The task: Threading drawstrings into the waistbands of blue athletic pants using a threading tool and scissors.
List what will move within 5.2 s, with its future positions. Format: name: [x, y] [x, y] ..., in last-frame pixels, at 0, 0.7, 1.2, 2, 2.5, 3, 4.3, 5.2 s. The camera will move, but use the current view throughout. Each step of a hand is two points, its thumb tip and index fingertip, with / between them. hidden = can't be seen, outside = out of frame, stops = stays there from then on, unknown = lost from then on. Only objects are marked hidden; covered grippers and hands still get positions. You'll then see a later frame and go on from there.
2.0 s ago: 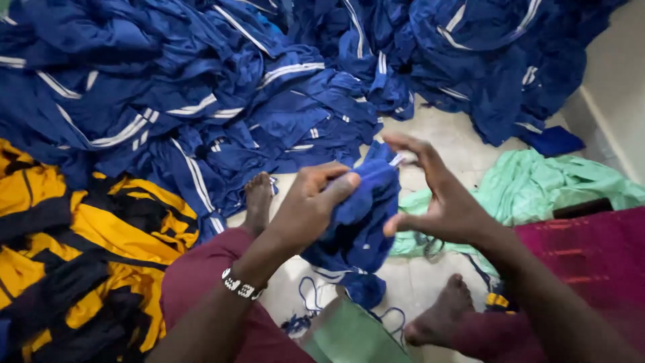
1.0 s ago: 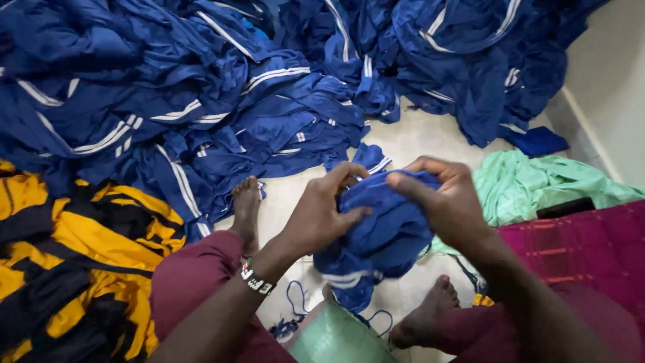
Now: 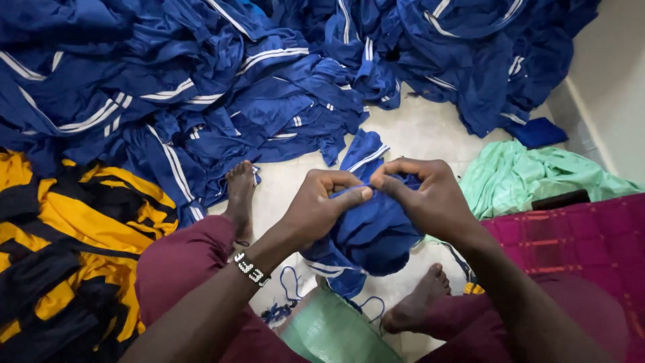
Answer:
blue athletic pants with white stripes: [365, 227] [368, 226] [371, 226] [371, 224] [367, 218] [368, 220] [332, 213] [340, 231]
left hand: [372, 190]/[373, 195] [369, 181]/[370, 189] [382, 172]/[379, 185] [384, 168]/[382, 166] [381, 152]/[380, 122] [384, 149]/[386, 179] [366, 229]/[349, 255] [321, 206]/[330, 175]
right hand: [374, 180]/[368, 180] [377, 179]/[391, 191] [382, 175]/[405, 187] [389, 169]/[392, 181] [392, 142]/[400, 140] [398, 142]/[380, 174] [428, 148]/[416, 151] [369, 195]/[392, 180]

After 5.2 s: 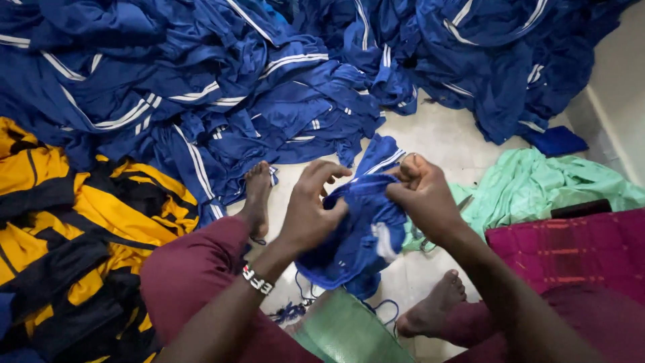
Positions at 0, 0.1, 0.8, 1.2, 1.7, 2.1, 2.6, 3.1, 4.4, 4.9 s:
blue athletic pants with white stripes: [358, 227] [363, 227] [372, 224] [366, 229] [343, 201] [342, 217] [361, 222] [355, 208] stops
large metal scissors: [445, 222] [445, 222] [445, 222] [445, 222] [445, 222] [445, 222] [449, 209] [442, 209] [334, 261] [285, 268]
blue drawstring cord: hidden hidden [305, 285] [305, 285] [305, 285] [305, 285] [305, 285] [307, 278] [294, 235] [286, 243]
left hand: [341, 202]/[351, 173] [347, 206]/[352, 192] [346, 187]/[354, 189] [364, 208]/[352, 206] [249, 163]/[255, 173] [212, 165]/[223, 160] [334, 179]/[335, 189] [352, 191]/[351, 201] [277, 201]/[266, 186] [260, 203]/[263, 210]
right hand: [387, 194]/[410, 180] [394, 190]/[417, 177] [409, 187]/[429, 180] [387, 197]/[404, 193] [438, 222]/[444, 227] [459, 259]/[475, 285] [433, 227]/[438, 241] [421, 232]/[444, 241] [362, 261]/[360, 260] [327, 263]/[336, 275]

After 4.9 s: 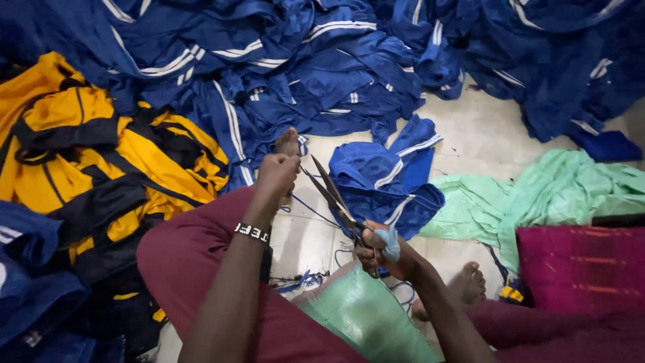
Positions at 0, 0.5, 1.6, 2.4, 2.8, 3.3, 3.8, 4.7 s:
blue athletic pants with white stripes: [385, 184] [385, 184] [385, 184] [385, 184] [378, 186] [374, 131] hidden hidden
large metal scissors: [345, 212] [347, 208] [476, 211] [477, 204] stops
blue drawstring cord: [312, 209] [314, 215] [339, 247] [342, 250] [381, 198] [402, 210] [352, 209] [390, 203]
left hand: [295, 164]/[297, 171] [312, 170]/[311, 182] [346, 183]/[346, 190] [406, 181]/[405, 183] [368, 193]/[365, 162] [279, 56]/[278, 59] [300, 131]/[298, 125] [82, 179]/[82, 168]
right hand: [360, 228]/[365, 241] [356, 235]/[352, 236] [454, 217]/[467, 228] [409, 183]/[393, 187] [395, 201]/[398, 212] [399, 220]/[401, 230] [383, 212]/[387, 220] [517, 55]/[533, 75]

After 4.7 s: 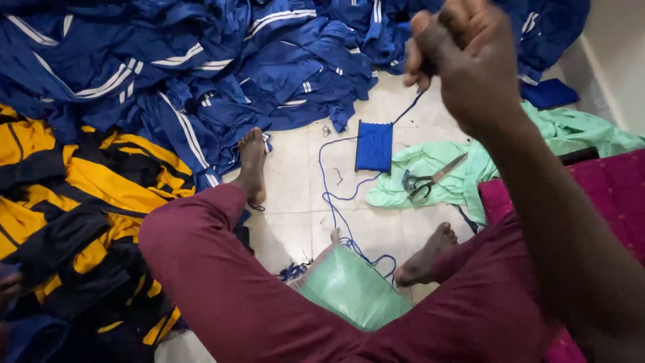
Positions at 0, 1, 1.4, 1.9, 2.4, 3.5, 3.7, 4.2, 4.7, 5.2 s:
thin metal threading tool: hidden [434, 125] [420, 127] [363, 112] [374, 133] [378, 143] [379, 142] [378, 143] [376, 148] [376, 153]
blue drawstring cord: [338, 187] [429, 105] [427, 112] [383, 174] [395, 153] [395, 163] [396, 167] [391, 166] stops
left hand: [18, 223]/[16, 212] [423, 118]/[416, 105] [413, 134]/[415, 134] [365, 102]/[366, 106] [379, 126]/[388, 130] [379, 135]/[393, 141] [381, 137]/[394, 142] [380, 137]/[394, 143] [383, 139]/[395, 143] [382, 145]/[396, 137]
right hand: [414, 21]/[431, 38] [449, 81]/[462, 97] [440, 91]/[443, 97] [390, 135]/[388, 133] [404, 117]/[397, 110] [396, 126]/[403, 122] [401, 122]/[398, 121] [391, 127]/[389, 122] [391, 128]/[386, 130] [393, 130]/[389, 133]

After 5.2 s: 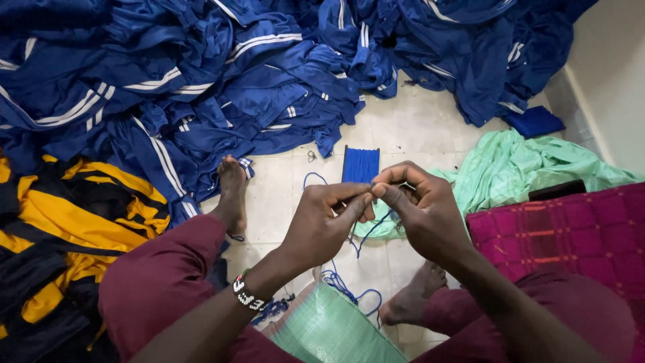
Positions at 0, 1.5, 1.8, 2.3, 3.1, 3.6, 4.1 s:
blue athletic pants with white stripes: hidden hidden hidden hidden [235, 124] [235, 124] [261, 117]
thin metal threading tool: [361, 207] [361, 205] [360, 201] [349, 200] [359, 202] [370, 207] [364, 228]
blue drawstring cord: [375, 224] [351, 233] [378, 188] [391, 182] [321, 231] [314, 200] [320, 207]
left hand: [367, 198]/[382, 190] [368, 202]/[366, 177] [362, 204]/[369, 190] [357, 200]/[362, 196] [352, 189]/[353, 186] [265, 147]/[270, 143] [277, 125]/[274, 119]
right hand: [379, 185]/[374, 186] [366, 195]/[362, 194] [394, 171]/[391, 167] [419, 158]/[419, 155] [369, 185]/[369, 222] [356, 221]/[370, 234] [371, 240]/[385, 248]

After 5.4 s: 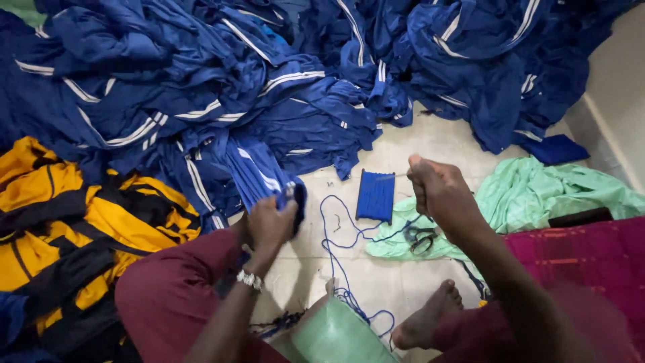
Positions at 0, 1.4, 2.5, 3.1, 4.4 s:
blue athletic pants with white stripes: [260, 176] [342, 223] [344, 269] [332, 246] [322, 243]
blue drawstring cord: [348, 237] [377, 320] [367, 332] [373, 312] [399, 232]
left hand: [293, 203]/[287, 215] [342, 154]/[324, 191] [335, 263]/[339, 200] [365, 216]/[387, 194] [343, 216]/[365, 189]
right hand: [414, 159]/[417, 194] [367, 213]/[383, 198] [389, 220]/[401, 200] [447, 160]/[446, 188] [414, 194]/[433, 238]

